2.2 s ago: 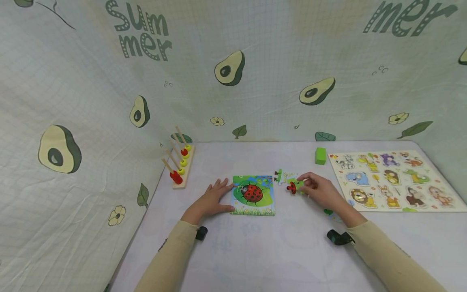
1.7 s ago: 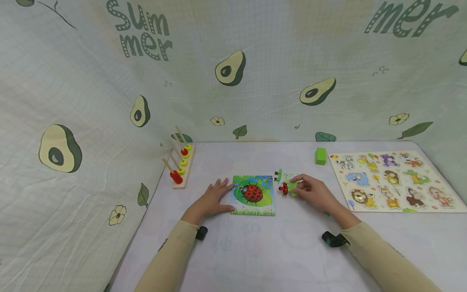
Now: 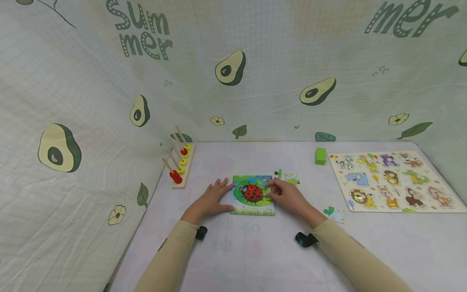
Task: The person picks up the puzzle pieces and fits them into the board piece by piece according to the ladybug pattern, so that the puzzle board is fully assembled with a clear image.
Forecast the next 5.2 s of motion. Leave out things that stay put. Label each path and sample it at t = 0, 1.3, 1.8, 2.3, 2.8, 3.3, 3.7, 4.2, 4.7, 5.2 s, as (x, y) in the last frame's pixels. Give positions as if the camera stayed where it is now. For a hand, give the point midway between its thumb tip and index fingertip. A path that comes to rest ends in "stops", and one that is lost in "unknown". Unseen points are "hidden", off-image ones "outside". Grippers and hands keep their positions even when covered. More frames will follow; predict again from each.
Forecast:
right hand: (268, 193) (264, 198) (266, 198) (267, 198) (276, 196) (294, 197) (309, 198) (328, 205) (334, 214) (335, 216)

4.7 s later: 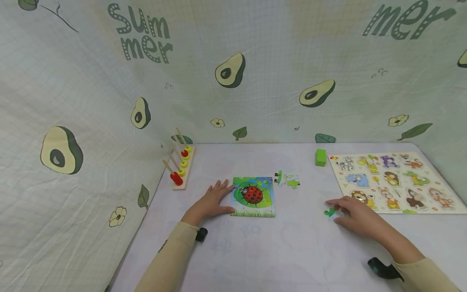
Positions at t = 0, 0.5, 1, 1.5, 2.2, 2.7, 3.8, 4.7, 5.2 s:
green and pale blue corner puzzle piece: (332, 213) (332, 214) (332, 213) (328, 208) (323, 203) (320, 203) (305, 201) (284, 201) (273, 200)
right hand: (334, 216) (335, 217) (334, 216) (330, 208) (326, 200) (323, 201) (308, 200) (286, 200) (274, 199)

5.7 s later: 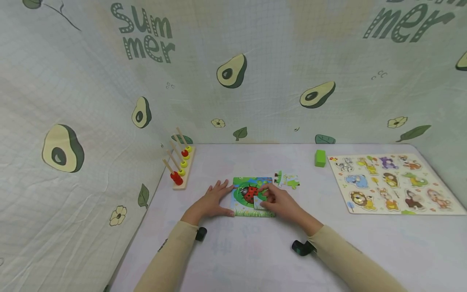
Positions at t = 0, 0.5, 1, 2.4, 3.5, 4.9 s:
green and pale blue corner puzzle piece: (260, 201) (251, 201) (244, 203) stops
right hand: (261, 201) (250, 199) (243, 202) (240, 207) (242, 206) (283, 178)

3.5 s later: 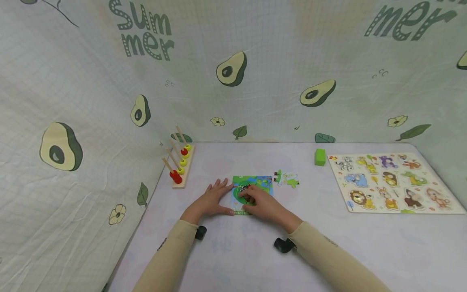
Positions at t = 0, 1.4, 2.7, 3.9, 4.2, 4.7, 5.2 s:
green and white puzzle piece with black marks: (279, 177) (281, 176) (284, 177) (285, 185) (279, 191) (269, 196) (258, 202)
right hand: (242, 205) (282, 177) (288, 175) (290, 183) (285, 189) (276, 196) (265, 202)

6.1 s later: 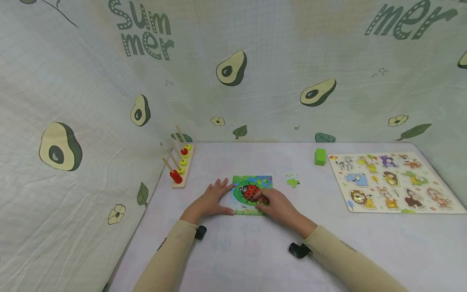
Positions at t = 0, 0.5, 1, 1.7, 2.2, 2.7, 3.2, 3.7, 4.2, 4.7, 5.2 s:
lime green and white corner puzzle piece: (293, 180) (293, 180) (293, 180) (293, 180) (293, 180) (293, 180) (294, 180) (294, 179) (298, 180) (301, 184) (305, 185)
right hand: (256, 206) (253, 208) (252, 210) (253, 208) (259, 203) (278, 193) (294, 183) (295, 178) (300, 178) (306, 182) (308, 184)

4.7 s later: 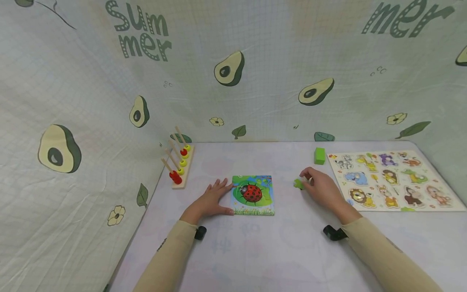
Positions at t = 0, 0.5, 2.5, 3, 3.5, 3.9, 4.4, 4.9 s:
lime green and white corner puzzle piece: (300, 183) (304, 185) (285, 195) (273, 199) (267, 203) stops
right hand: (305, 181) (307, 183) (290, 195) (278, 201) (270, 205) (269, 206) stops

